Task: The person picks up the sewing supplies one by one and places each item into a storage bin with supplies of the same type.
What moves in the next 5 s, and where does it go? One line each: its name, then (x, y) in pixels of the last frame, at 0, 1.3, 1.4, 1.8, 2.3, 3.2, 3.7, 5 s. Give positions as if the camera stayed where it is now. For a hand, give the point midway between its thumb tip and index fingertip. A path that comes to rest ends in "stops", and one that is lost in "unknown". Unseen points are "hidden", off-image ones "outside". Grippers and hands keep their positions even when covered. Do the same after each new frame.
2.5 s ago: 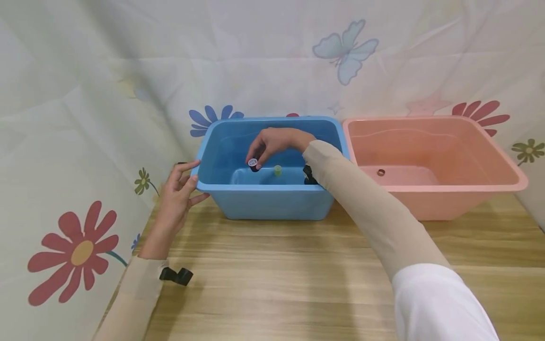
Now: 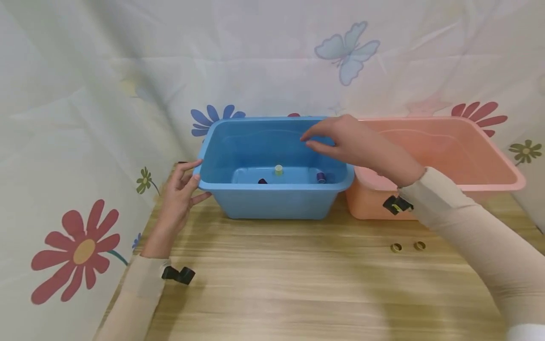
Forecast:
right hand: (300, 146) (347, 203) (350, 206) (365, 219) (391, 231) (415, 240) (413, 241) (409, 244)

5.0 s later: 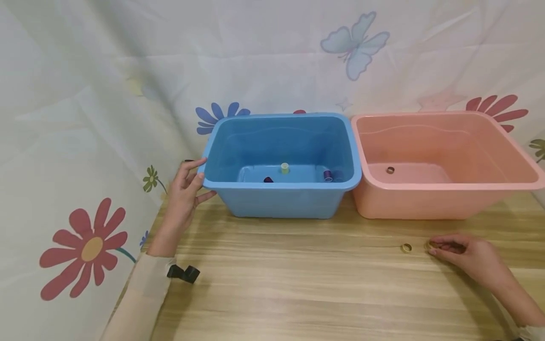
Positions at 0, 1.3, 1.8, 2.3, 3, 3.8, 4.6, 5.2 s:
gold thimble ring: (430, 246) (429, 230) (429, 223) (431, 217) (432, 201) (438, 182) (436, 155) (429, 149)
right hand: (420, 245) (419, 230) (422, 225) (423, 219) (425, 204) (432, 184) (431, 160) (423, 151)

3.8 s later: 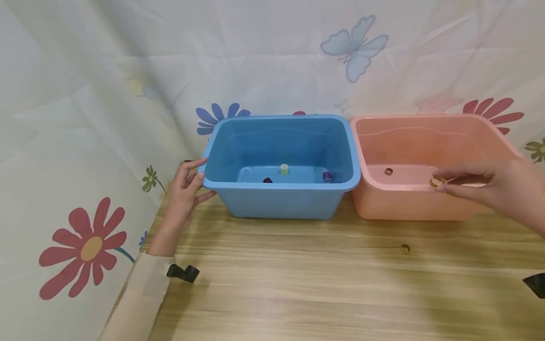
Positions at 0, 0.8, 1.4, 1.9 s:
gold thimble ring: (437, 182) (434, 155) (427, 149) (422, 142)
right hand: (431, 185) (429, 161) (421, 152) (416, 141)

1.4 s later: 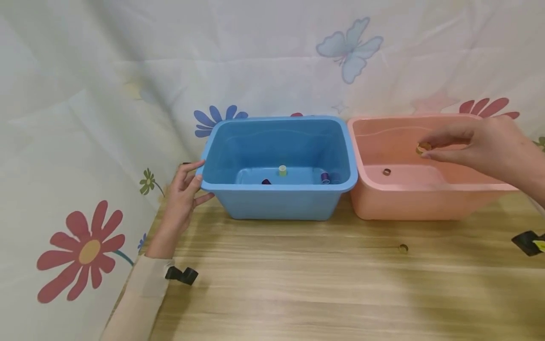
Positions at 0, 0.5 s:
right hand: (417, 152) (412, 141)

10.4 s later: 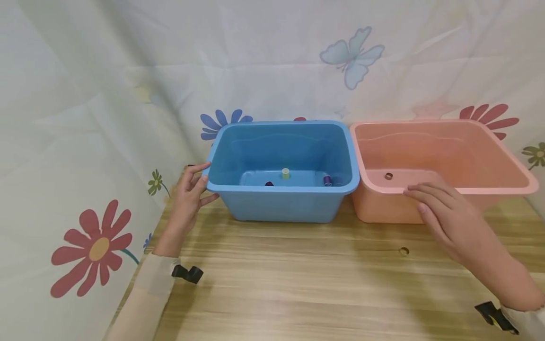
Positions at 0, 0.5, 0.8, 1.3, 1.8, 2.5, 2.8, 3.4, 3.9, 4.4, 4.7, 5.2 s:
gold thimble ring: (404, 251) (404, 251) (404, 251) (404, 251) (404, 251) (404, 251) (403, 251) (403, 249) (405, 244) (403, 237) (406, 233) (407, 229)
right hand: (400, 198) (408, 216) (407, 222) (405, 228) (400, 239) (398, 248) (395, 249) (393, 248) (393, 244) (393, 238) (395, 234) (397, 230)

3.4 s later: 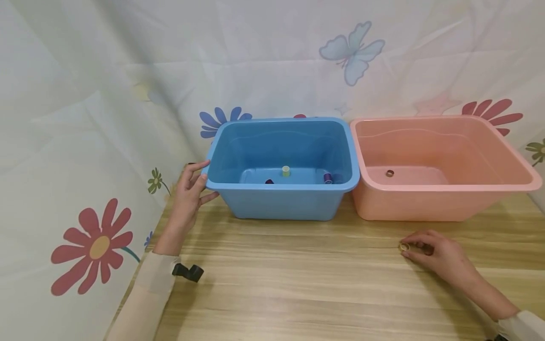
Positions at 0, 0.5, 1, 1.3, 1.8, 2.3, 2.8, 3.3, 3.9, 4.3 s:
gold thimble ring: (404, 247) (406, 242) (404, 235) (407, 231) (407, 227) (409, 222) (413, 217) (418, 211) (424, 205) (426, 200)
right hand: (394, 246) (394, 241) (393, 236) (396, 232) (398, 228) (400, 223) (405, 219) (410, 215) (416, 209) (419, 205)

